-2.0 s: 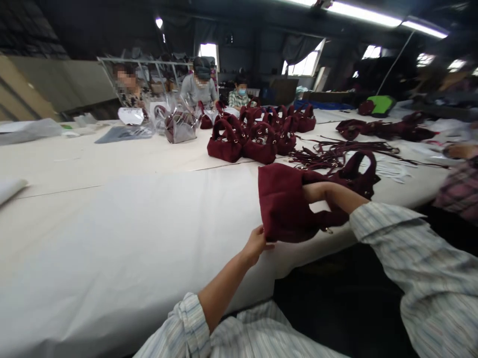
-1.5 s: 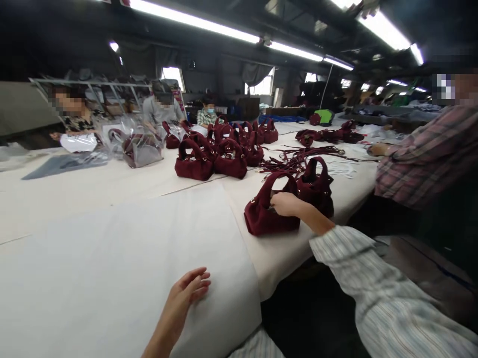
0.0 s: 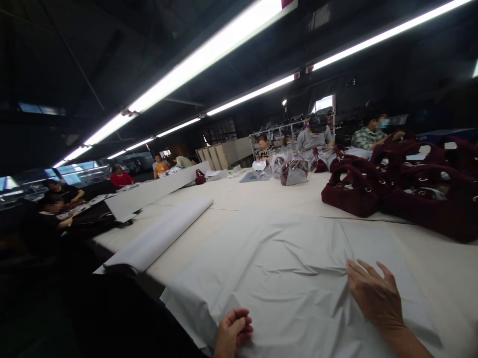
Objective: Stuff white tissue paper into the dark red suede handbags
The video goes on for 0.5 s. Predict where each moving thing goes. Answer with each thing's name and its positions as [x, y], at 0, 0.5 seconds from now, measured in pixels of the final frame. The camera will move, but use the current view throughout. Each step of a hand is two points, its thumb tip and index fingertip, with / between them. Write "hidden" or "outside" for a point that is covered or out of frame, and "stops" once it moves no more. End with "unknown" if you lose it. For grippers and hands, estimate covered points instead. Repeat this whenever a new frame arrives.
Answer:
white tissue paper sheet: [291, 283] [274, 292]
left hand: [249, 317]/[244, 314] [242, 309]/[238, 302]
right hand: [350, 272]/[339, 268] [375, 299]/[397, 291]

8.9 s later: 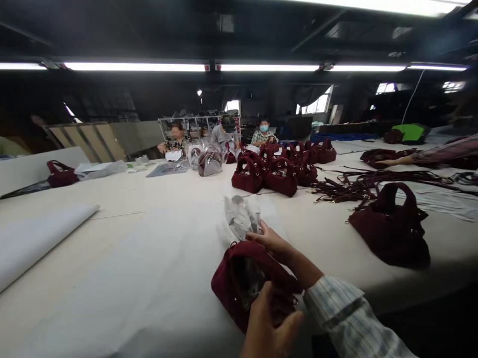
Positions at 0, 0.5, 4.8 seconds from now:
dark red suede handbag: [252, 286] [249, 326] [253, 303]
white tissue paper sheet: [243, 227] [222, 249] hidden
left hand: [304, 316]/[292, 295] [204, 312]/[193, 302] [239, 286]/[235, 268]
right hand: [247, 233]/[248, 218] [226, 268]/[222, 247] unknown

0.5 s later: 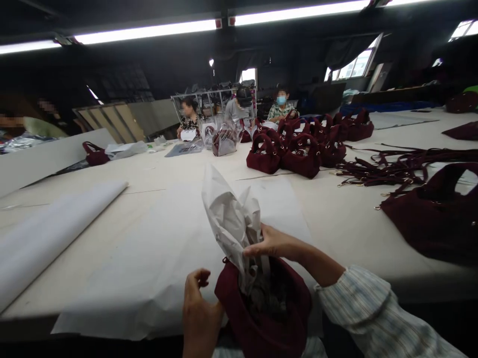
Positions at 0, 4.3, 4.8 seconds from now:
dark red suede handbag: [265, 303] [243, 273] [241, 265]
white tissue paper sheet: [238, 229] hidden [233, 260]
left hand: [221, 282]/[211, 272] [255, 263]/[251, 247] [246, 260]/[249, 245]

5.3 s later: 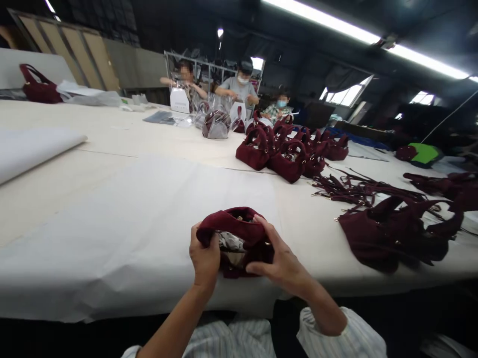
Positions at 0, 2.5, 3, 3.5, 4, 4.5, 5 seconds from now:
dark red suede handbag: [235, 244] [287, 166] stops
dark red suede handbag: [373, 239] [373, 239] [367, 233] [317, 220] [256, 237] [328, 228] [336, 225]
white tissue paper sheet: [232, 245] [287, 161] stops
right hand: [245, 264]/[255, 218] [286, 184]/[297, 181] [365, 220]/[373, 220] [326, 232]/[315, 226] [282, 245]/[270, 238] [339, 234]/[338, 225] [269, 250]/[271, 260]

